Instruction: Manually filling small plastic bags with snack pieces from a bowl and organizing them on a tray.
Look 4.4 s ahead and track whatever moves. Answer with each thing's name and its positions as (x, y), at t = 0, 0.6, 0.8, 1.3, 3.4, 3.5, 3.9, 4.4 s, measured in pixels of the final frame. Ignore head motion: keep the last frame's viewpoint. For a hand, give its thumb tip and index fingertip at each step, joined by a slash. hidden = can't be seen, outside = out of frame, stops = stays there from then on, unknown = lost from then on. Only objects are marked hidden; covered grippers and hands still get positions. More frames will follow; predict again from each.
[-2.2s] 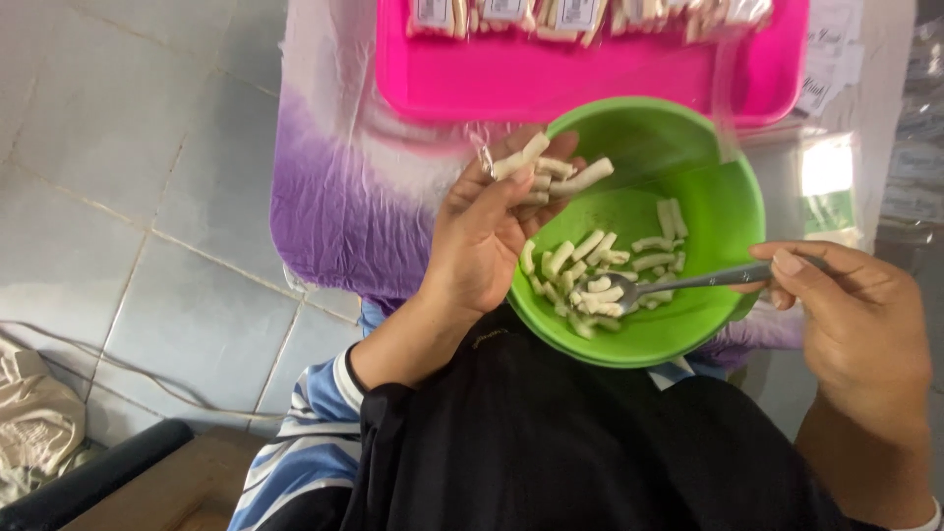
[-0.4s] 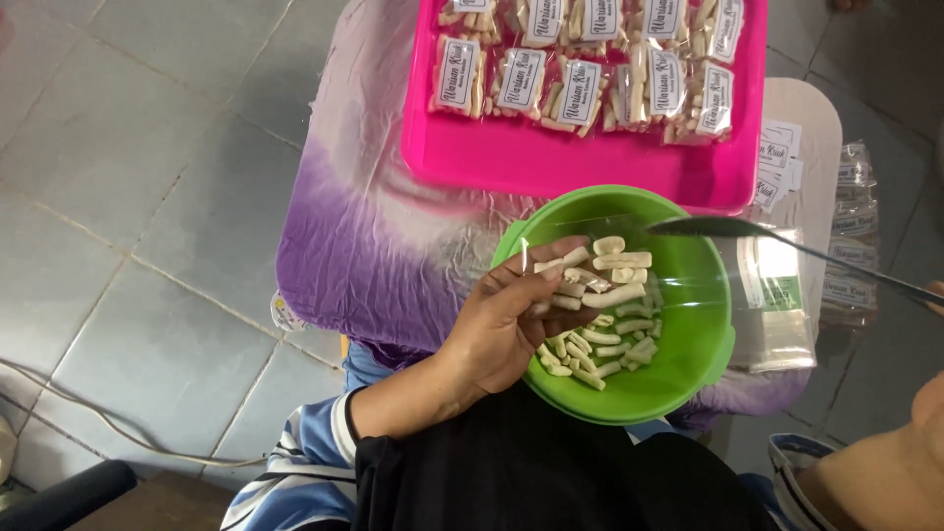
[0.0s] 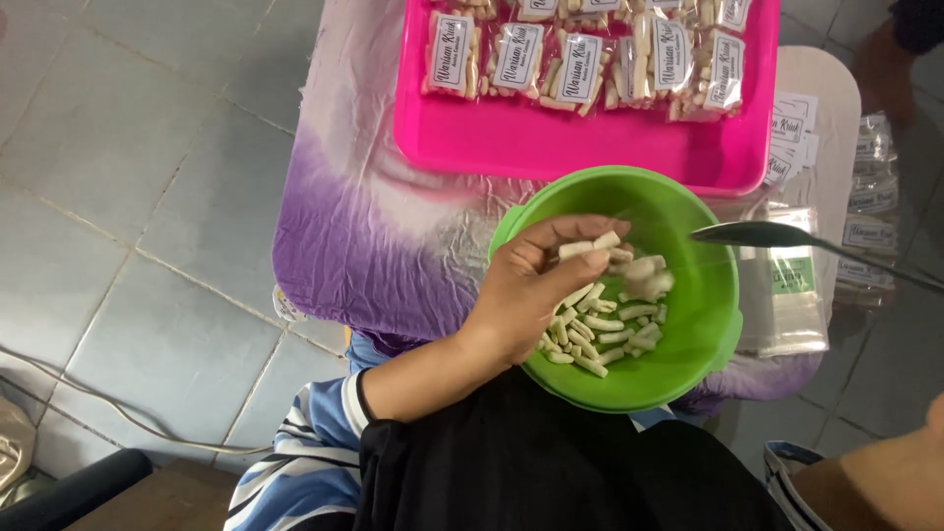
metal spoon: hidden (728, 273) (675, 302) (659, 346) hidden (780, 250) (771, 288) (754, 305)
clear plastic bag partly filled with snack sticks: (631, 258) (621, 231) (620, 233) (610, 226) (642, 260) (645, 252) (642, 266) (643, 276)
left hand: (598, 263)/(609, 226) (557, 250)/(559, 219) (556, 252)/(561, 222) (547, 247)/(551, 216) (575, 269)/(595, 241) (565, 254)/(581, 239) (570, 263)/(584, 246) (573, 266)/(588, 250)

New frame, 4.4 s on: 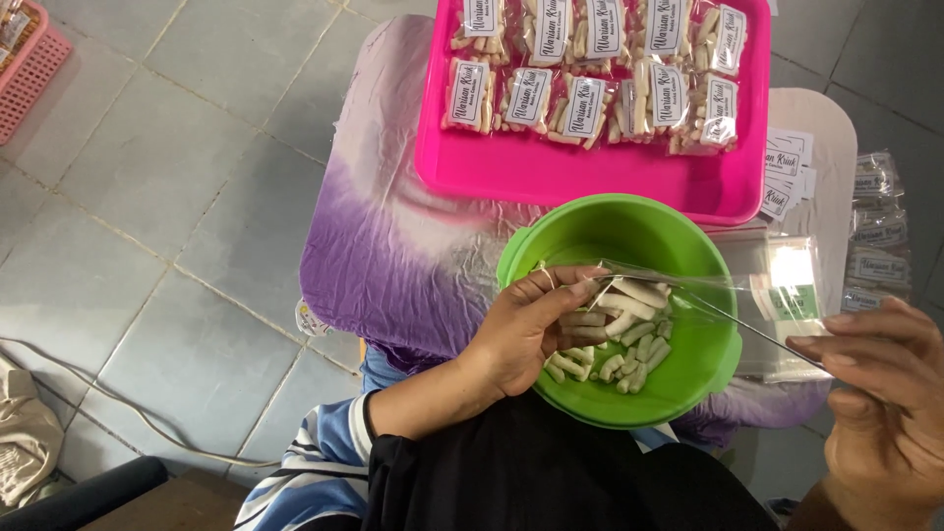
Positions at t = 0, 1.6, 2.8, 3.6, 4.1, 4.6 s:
metal spoon: (752, 330) hidden (771, 335) (739, 340) (725, 347) (748, 362)
clear plastic bag partly filled with snack sticks: (646, 302) (638, 306) (639, 307) (644, 317) (631, 324) (639, 318)
left hand: (579, 292)/(594, 278) (581, 289)/(590, 287) (573, 300)/(586, 290) (578, 307)/(591, 298) (581, 310)/(586, 300) (578, 306)/(582, 300)

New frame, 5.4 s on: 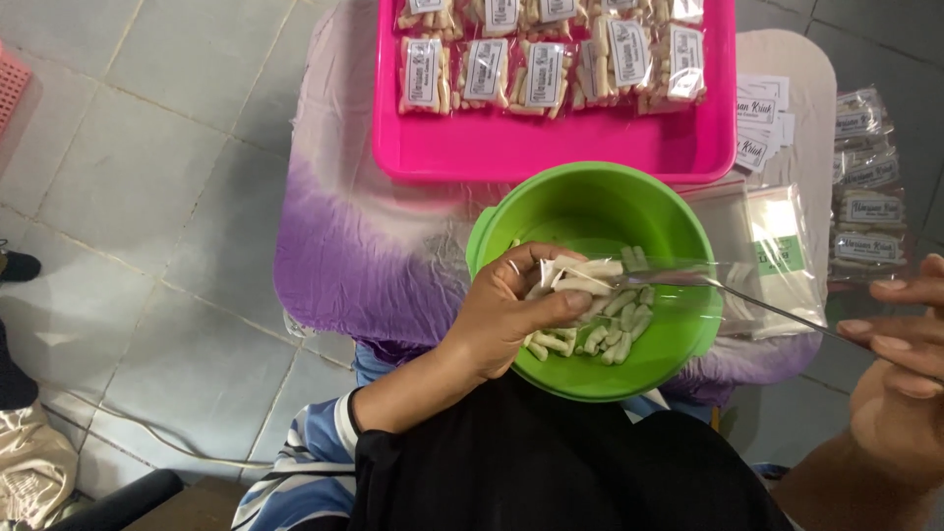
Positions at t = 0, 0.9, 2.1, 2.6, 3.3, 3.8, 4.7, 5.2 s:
metal spoon: (752, 301) (766, 291) (722, 303) (706, 311) (714, 299) (700, 299) (702, 298) (709, 306)
clear plastic bag partly filled with snack sticks: (622, 286) (620, 281) (636, 286) (637, 292) (635, 287) (627, 277) (623, 266) (632, 276)
left hand: (573, 307)/(571, 258) (561, 285)/(557, 263) (561, 274)/(582, 260) (561, 271)/(594, 265) (558, 271)/(559, 271) (558, 262)/(558, 254) (553, 266)/(548, 251) (562, 283)/(563, 264)
right hand: (920, 360)/(878, 349) outside/(898, 339) (837, 353)/(833, 341) (805, 358)/(799, 347) (826, 355)/(821, 345) (775, 359)/(786, 352) (789, 356)/(790, 350) (802, 352)/(798, 355)

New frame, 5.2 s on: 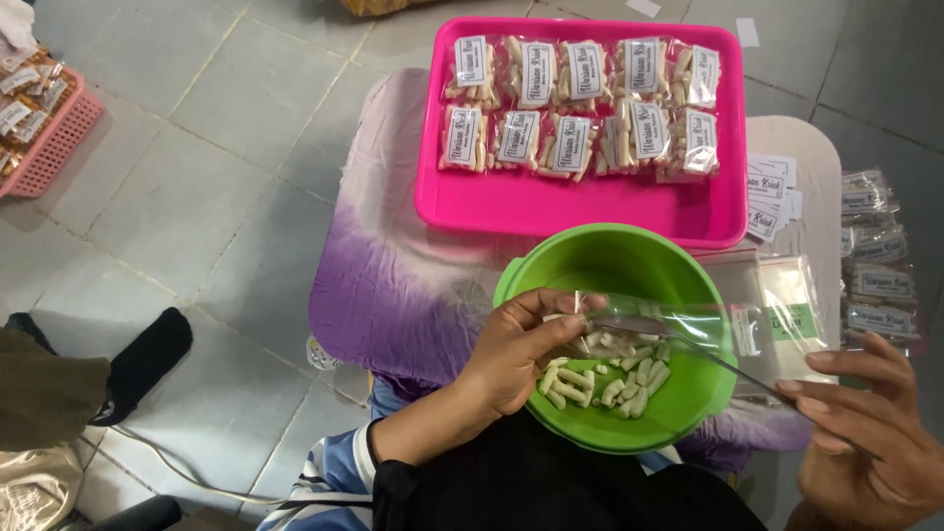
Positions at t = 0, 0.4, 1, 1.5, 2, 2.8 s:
metal spoon: (715, 360) (841, 309) (664, 367) (677, 379) (722, 351) (681, 386)
clear plastic bag partly filled with snack sticks: (642, 326) (616, 291) (617, 289) (611, 286) stops
left hand: (576, 328)/(578, 311) (544, 298)/(543, 297) (545, 305)/(549, 292) (547, 307)/(551, 290) (535, 305)/(537, 286) (533, 310)/(534, 289)
right hand: (805, 410)/(801, 412) (909, 412)/(888, 386) (684, 375)/(679, 368) (728, 378)/(718, 358) (807, 369)/(784, 338) (738, 392)/(729, 381)

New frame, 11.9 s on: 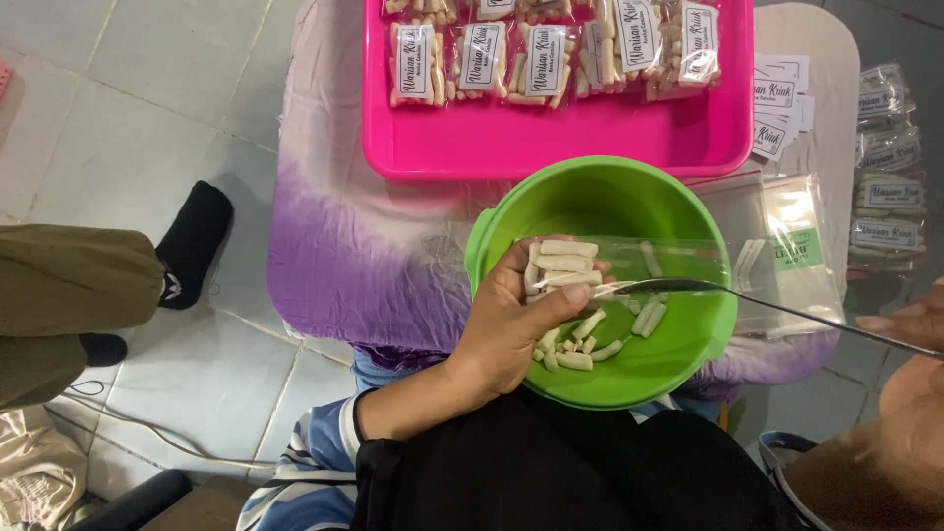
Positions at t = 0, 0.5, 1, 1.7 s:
metal spoon: (774, 307) (792, 286) (812, 262) (669, 319)
clear plastic bag partly filled with snack sticks: (627, 268) (624, 270) (569, 218) (570, 217)
left hand: (579, 298)/(569, 248) (574, 291)/(569, 245) (518, 257)/(510, 210) (514, 259)/(518, 211)

